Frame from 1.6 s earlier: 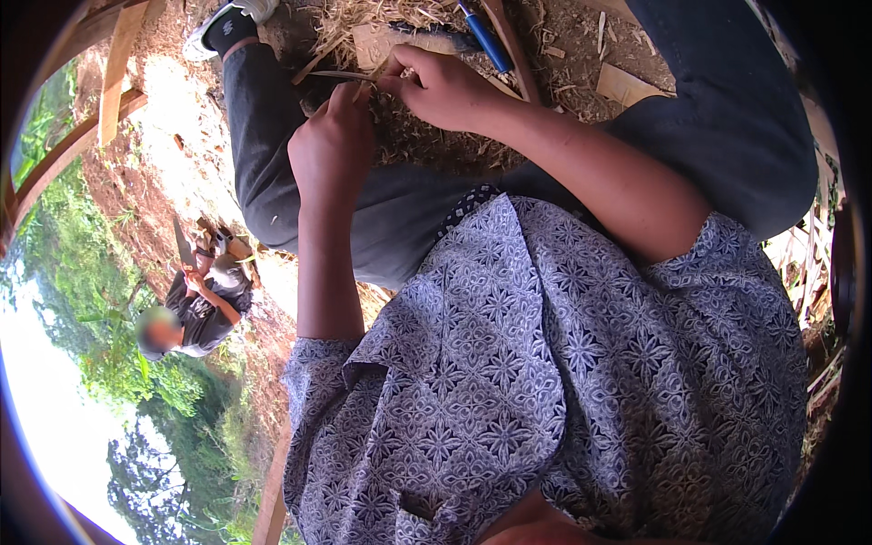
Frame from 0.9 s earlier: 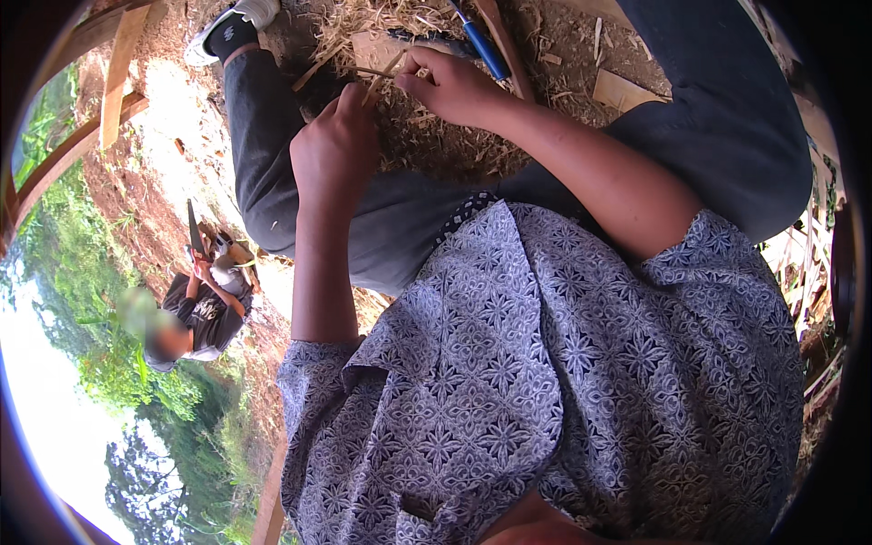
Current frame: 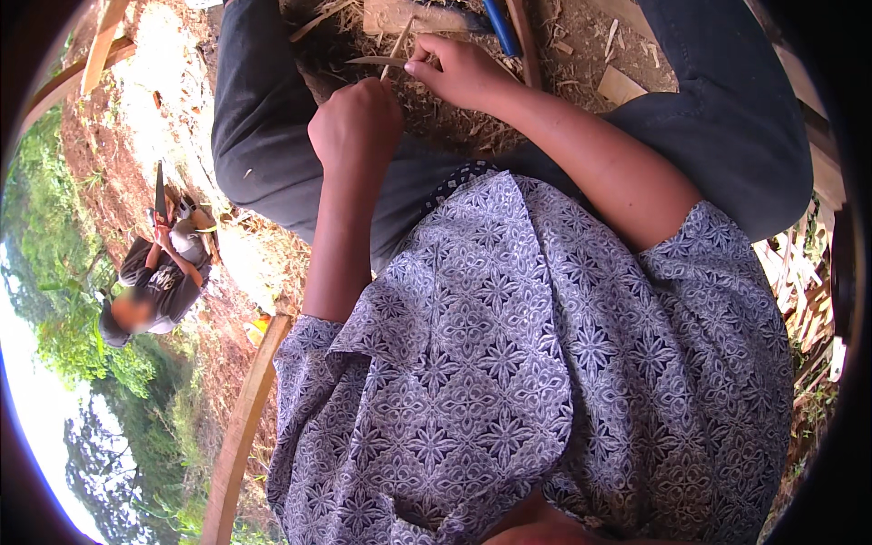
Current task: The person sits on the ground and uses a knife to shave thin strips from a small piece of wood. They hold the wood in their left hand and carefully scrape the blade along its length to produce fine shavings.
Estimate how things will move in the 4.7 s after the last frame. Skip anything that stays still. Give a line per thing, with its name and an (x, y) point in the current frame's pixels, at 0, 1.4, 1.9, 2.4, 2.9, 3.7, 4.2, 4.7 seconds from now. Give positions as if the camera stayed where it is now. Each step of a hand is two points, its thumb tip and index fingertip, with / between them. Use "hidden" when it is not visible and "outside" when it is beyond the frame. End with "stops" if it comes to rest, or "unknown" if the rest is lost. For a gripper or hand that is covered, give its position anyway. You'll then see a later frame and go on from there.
small carving knife: (398, 63) (450, 45) (420, 51) (404, 49) (404, 54) (449, 40) (402, 55) (400, 48)
left hand: (386, 82)/(374, 106) (380, 82)/(366, 106) (381, 86)/(368, 109) (374, 86)/(362, 110) (370, 86)/(358, 112) (368, 74)/(353, 100) (372, 75)/(355, 103) (365, 77)/(349, 108)
right hand: (408, 67)/(421, 62) (447, 48)/(459, 46) (425, 55)/(435, 51) (416, 54)/(426, 51) (418, 58)/(428, 54) (445, 47)/(455, 45) (412, 62)/(422, 59) (410, 53)/(423, 51)

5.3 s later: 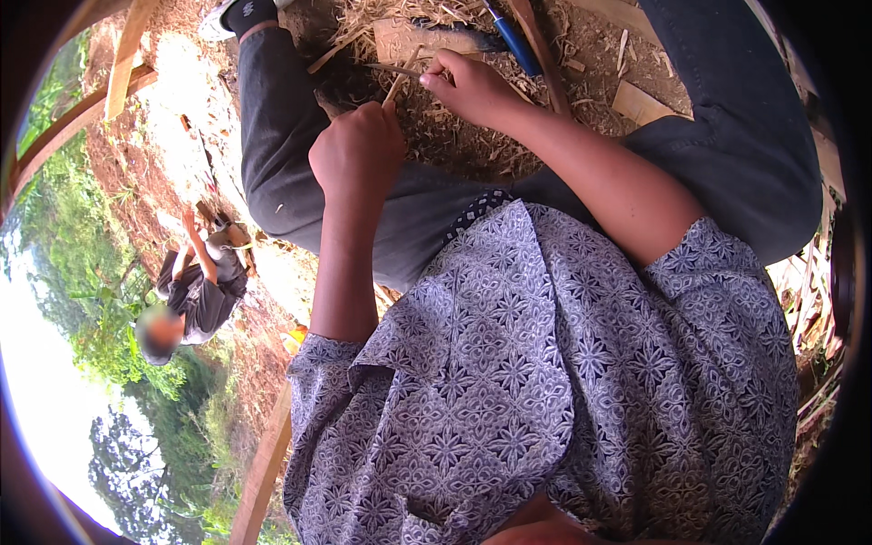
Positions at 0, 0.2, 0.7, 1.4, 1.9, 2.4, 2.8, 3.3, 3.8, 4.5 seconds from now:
small carving knife: (413, 74) (425, 75) (411, 80) (438, 67) (404, 76) (404, 83) (436, 64) (429, 61) (415, 67) (429, 70)
right hand: (428, 80)/(437, 74) (436, 81)/(445, 77) (426, 85)/(437, 80) (446, 75)/(455, 73) (422, 83)/(432, 78) (420, 88)/(432, 84) (443, 72)/(454, 70) (442, 71)/(454, 69) (429, 75)/(442, 71) (437, 79)/(449, 75)

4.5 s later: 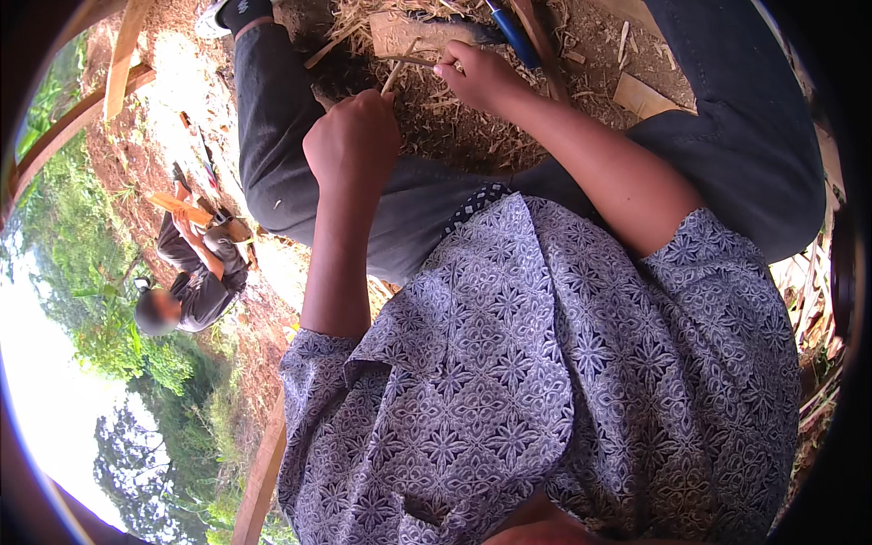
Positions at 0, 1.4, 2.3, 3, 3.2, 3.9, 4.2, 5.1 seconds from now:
small carving knife: (428, 63) (464, 57) (442, 61) (448, 53) (481, 80) (499, 48) (520, 57) (488, 25)
thin wooden stick: (398, 67) (396, 67) (399, 69) (397, 49) (388, 45) (373, 46) (367, 37) (407, 61)
left hand: (388, 97)/(373, 121) (384, 94)/(369, 122) (387, 101)/(371, 123) (381, 84)/(374, 90) (384, 65)/(373, 66) (371, 46)/(370, 41) (376, 41)/(363, 32) (426, 90)/(411, 85)
right hand: (436, 72)/(448, 68) (464, 61)/(476, 60) (443, 66)/(455, 64) (452, 61)/(462, 57) (454, 65)/(463, 63) (491, 47)/(497, 45) (506, 56)/(510, 50) (484, 26)/(491, 27)

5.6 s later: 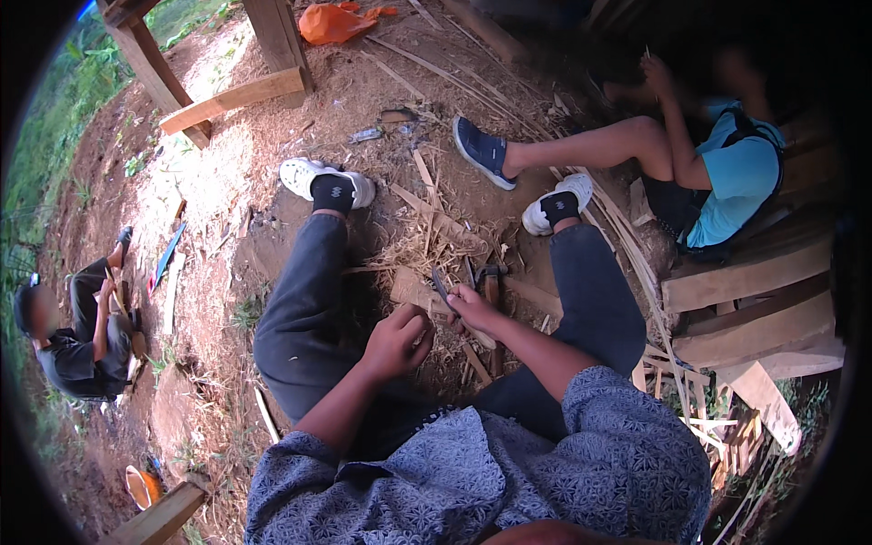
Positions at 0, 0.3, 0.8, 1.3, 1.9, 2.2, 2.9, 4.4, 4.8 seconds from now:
small carving knife: (450, 298) (445, 301) (441, 329) (440, 318) (439, 321) (435, 322) (443, 312) (434, 317) (438, 307)
thin wooden stick: (428, 308) (430, 311) (439, 319) (442, 325) (439, 321) stops
left hand: (432, 332)/(427, 328) (435, 343)/(434, 338) (450, 370)/(449, 365) (453, 376)/(456, 373) (453, 373)/(452, 369) (452, 374)/(452, 372) (452, 368)/(452, 361) (441, 360)/(444, 347) (439, 358)/(440, 344)
right hand: (447, 296)/(448, 298) (447, 304)/(447, 305) (446, 330)/(454, 332) (446, 322)/(456, 326) (444, 325)/(455, 327) (442, 322)/(452, 324) (447, 315)/(458, 318) stops

